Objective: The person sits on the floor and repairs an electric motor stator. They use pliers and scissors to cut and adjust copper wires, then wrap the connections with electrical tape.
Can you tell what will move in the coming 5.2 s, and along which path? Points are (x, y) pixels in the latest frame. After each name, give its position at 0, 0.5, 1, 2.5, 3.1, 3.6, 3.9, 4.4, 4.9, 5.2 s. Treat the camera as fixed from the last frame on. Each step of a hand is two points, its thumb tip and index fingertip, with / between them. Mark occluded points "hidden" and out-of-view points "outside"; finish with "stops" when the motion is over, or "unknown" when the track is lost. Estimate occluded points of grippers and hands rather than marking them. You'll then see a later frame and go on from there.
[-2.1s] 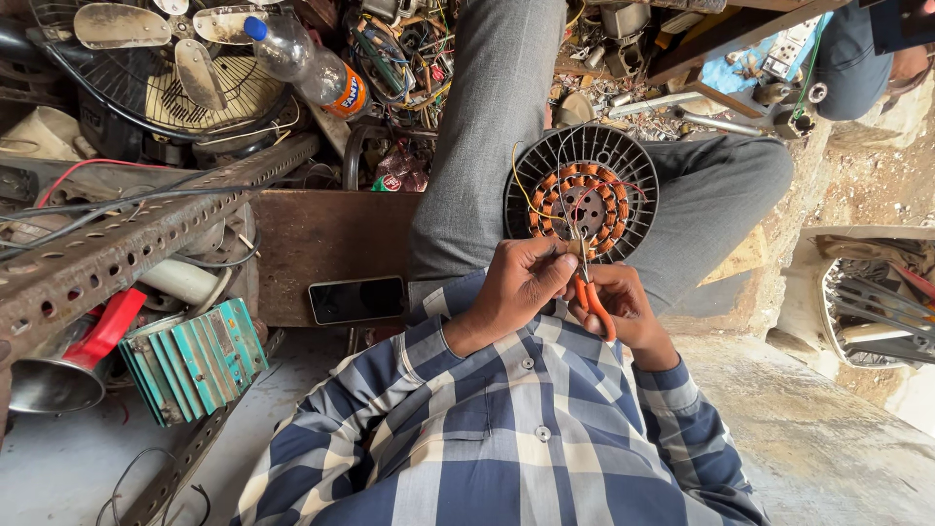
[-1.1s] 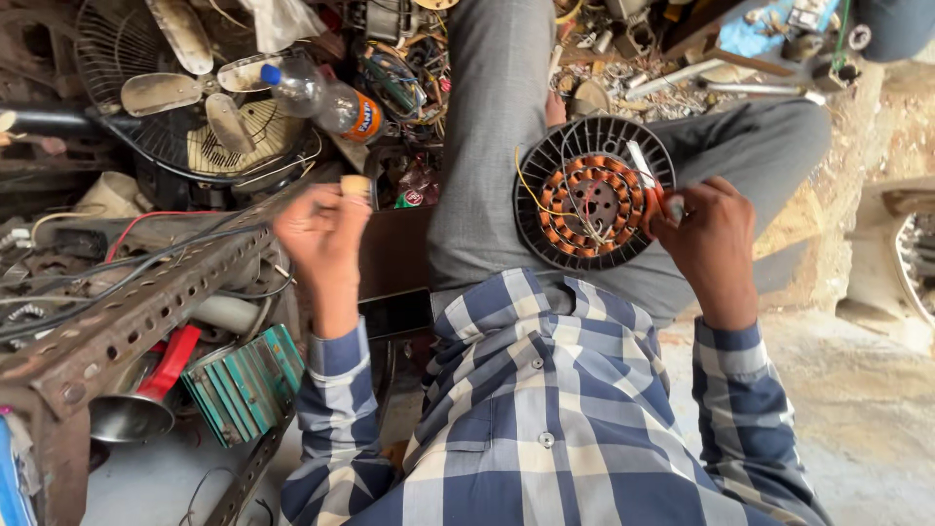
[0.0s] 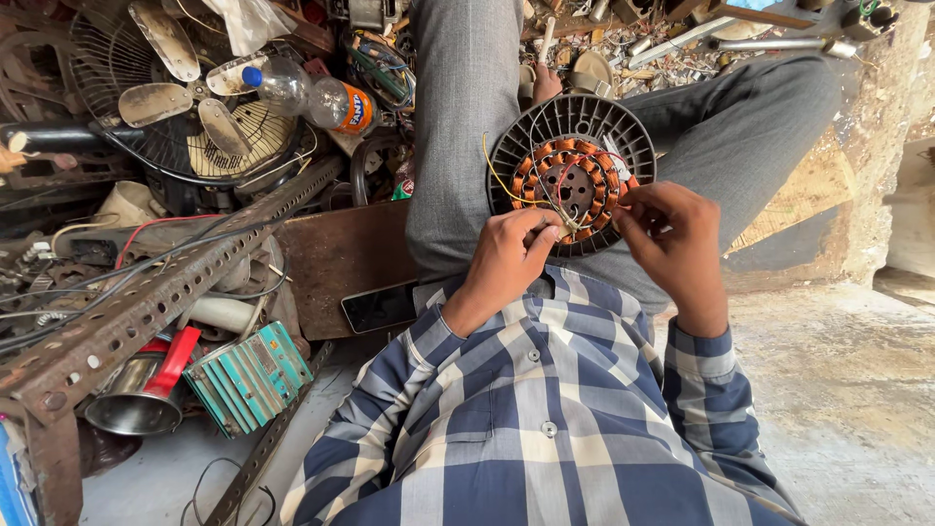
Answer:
left hand: (558, 226)/(557, 222) (540, 229)/(537, 224) (556, 231)/(555, 222) (569, 250)/(557, 227) (566, 248)/(553, 230) (569, 246)/(555, 223) (569, 252)/(553, 231) (571, 254)/(556, 229) (574, 253)/(561, 229) (578, 258)/(563, 230)
right hand: (615, 211)/(624, 205) (563, 222)/(573, 211) (584, 212)/(586, 205) (610, 231)/(585, 215) (618, 231)/(596, 214) (609, 232)/(590, 214) (600, 237)/(589, 220) (578, 240)/(587, 229) (607, 229)/(593, 216) (603, 230)/(589, 217)

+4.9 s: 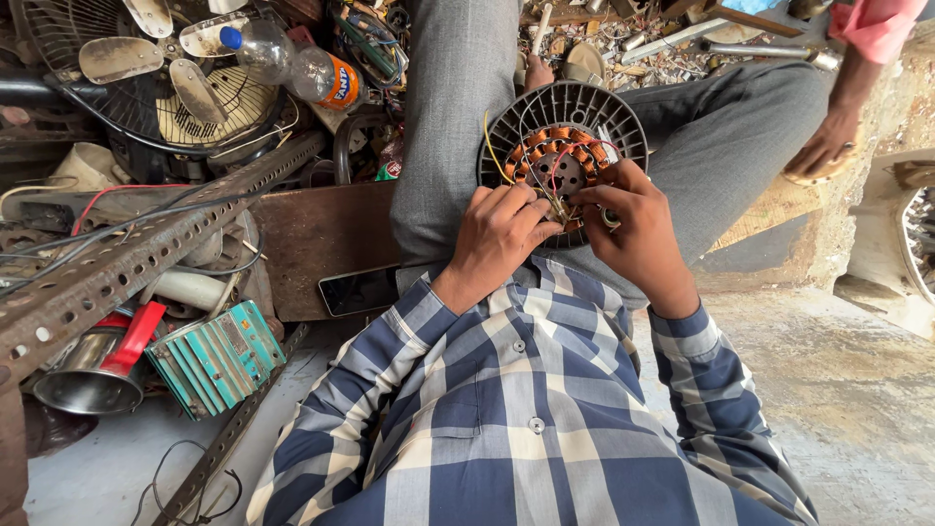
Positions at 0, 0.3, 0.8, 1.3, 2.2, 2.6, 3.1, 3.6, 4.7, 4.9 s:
right hand: (591, 209)/(579, 195) (588, 210)/(574, 196) (573, 211)/(568, 195) (572, 210)/(573, 203) (576, 210)/(578, 203) (570, 205)/(578, 205) (593, 215)/(593, 208) (585, 215)/(591, 206) (562, 221)/(569, 210) (556, 219)/(566, 206)

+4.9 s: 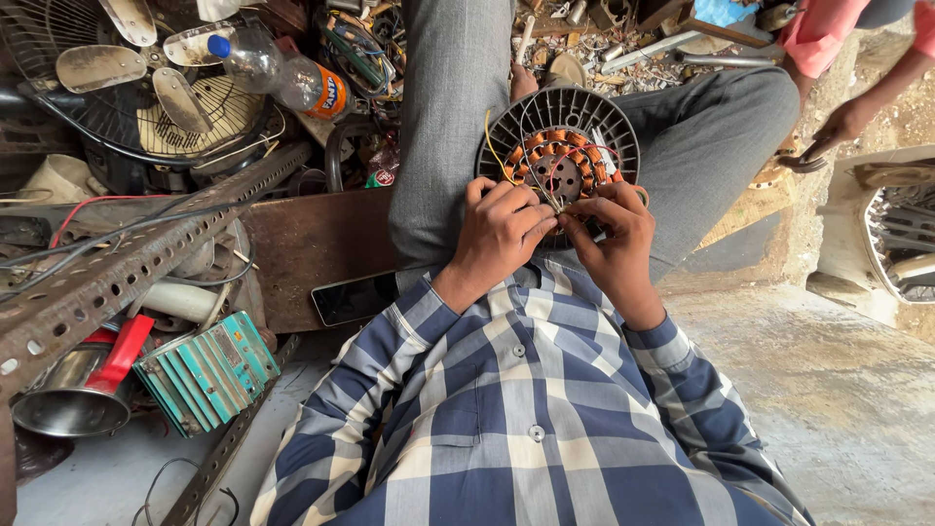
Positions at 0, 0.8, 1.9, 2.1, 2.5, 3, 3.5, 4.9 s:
copper-wound motor stator: (557, 178) (557, 193) (589, 227) (602, 220) (617, 211) (610, 216) (570, 169) (632, 221)
left hand: (556, 224)/(551, 212) (527, 263)/(590, 175) (587, 312)/(630, 169) (600, 316)/(637, 166) (630, 298)/(639, 158) (617, 305)/(647, 154) (569, 279)/(605, 49) (622, 318)/(682, 169)
right hand: (562, 219)/(572, 206) (560, 222)/(568, 209) (629, 221)/(613, 185) (676, 223)/(637, 178) (650, 243)/(625, 185) (595, 220)/(669, 156) (564, 230)/(610, 204) (694, 228)/(664, 177)

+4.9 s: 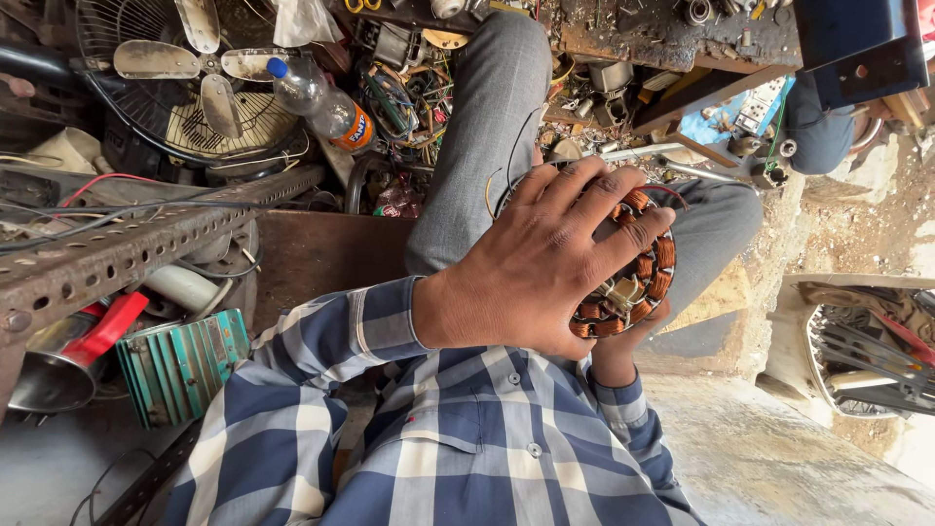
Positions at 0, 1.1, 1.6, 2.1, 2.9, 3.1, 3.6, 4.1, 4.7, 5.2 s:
copper-wound motor stator: (614, 266) (602, 262) (593, 260) (635, 308) (641, 295) (635, 295) (566, 244) (553, 236) stops
left hand: (601, 340)/(664, 216) (597, 335)/(644, 212) (577, 333)/(625, 214) (577, 353)/(617, 272) (579, 316)/(609, 244) (596, 366)/(628, 261) (527, 251)/(557, 260) (546, 245)/(558, 217) (558, 222)/(559, 212) (563, 215)/(559, 208)
right hand: (662, 286)/(640, 240) (558, 289)/(581, 257) (586, 299)/(584, 283) (674, 326)/(661, 327) (675, 316)/(663, 316) (672, 312)/(658, 317) (572, 227)/(577, 238) (564, 229)/(566, 227) (581, 230)/(581, 223) (582, 236)/(584, 231)

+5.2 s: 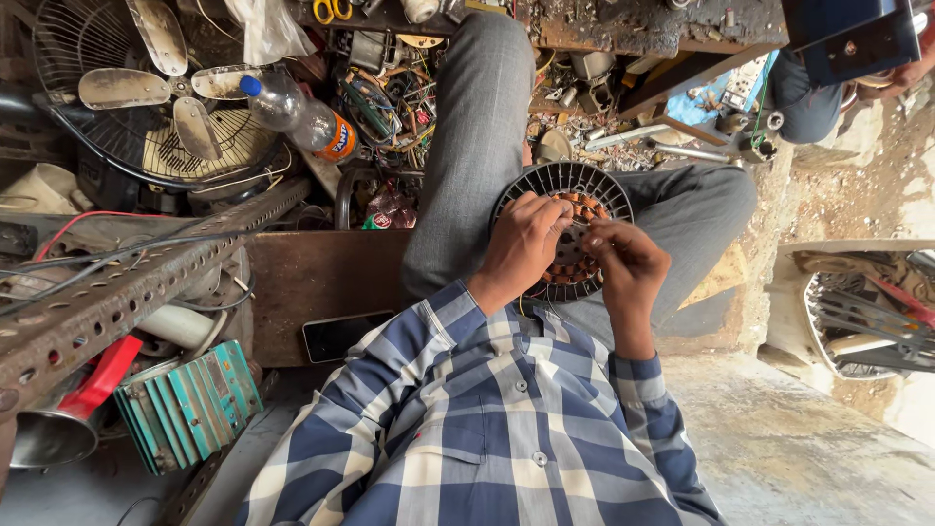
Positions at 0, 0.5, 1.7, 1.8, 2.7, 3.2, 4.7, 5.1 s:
copper-wound motor stator: (568, 238) (566, 237) (570, 244) (570, 243) (569, 242) (568, 240) (551, 248) (554, 246)
left hand: (571, 218)/(566, 211) (565, 220)/(569, 208) (576, 239)/(568, 220) (570, 229)/(568, 219) (533, 230)/(535, 226) (555, 238)/(548, 233) (541, 212)/(540, 206) (568, 188)/(560, 173)
right hand: (591, 237)/(593, 232) (585, 212)/(589, 202) (583, 224)/(583, 227) (583, 225)/(583, 227) (597, 219)/(614, 217) (599, 231)/(588, 230) (549, 258)/(548, 238) (555, 259)/(555, 245)

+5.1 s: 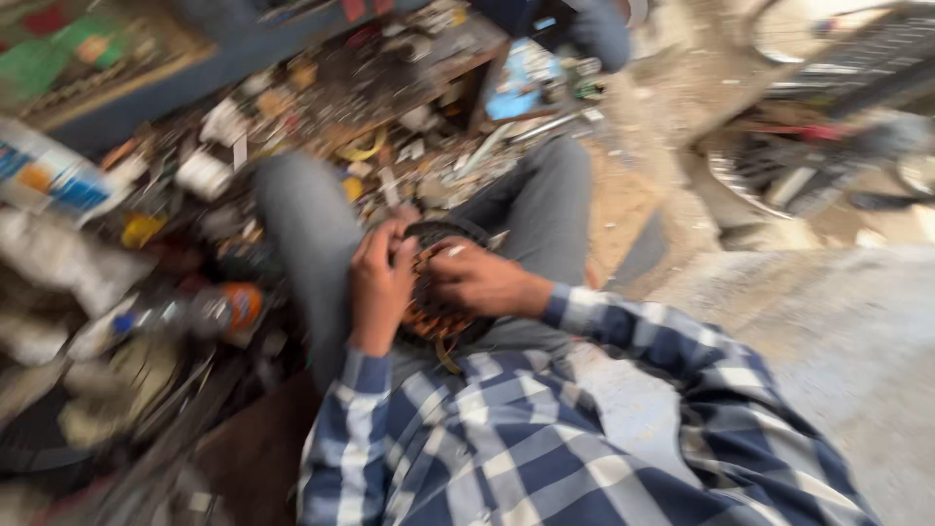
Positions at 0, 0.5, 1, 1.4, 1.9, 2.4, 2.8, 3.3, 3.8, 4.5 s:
left hand: (416, 241)/(403, 233) (432, 279)/(401, 241) (434, 282)/(403, 237) (434, 282)/(403, 244) (435, 283)/(408, 252) (437, 282)/(409, 252) stops
right hand: (451, 301)/(444, 289) (471, 297)/(443, 278) (445, 239)/(447, 232) (446, 233)/(462, 233) (449, 247)/(448, 241) (448, 259)/(444, 251) (440, 267)/(429, 262) (435, 265)/(431, 256) (446, 269)/(443, 262) (449, 270)/(447, 262)

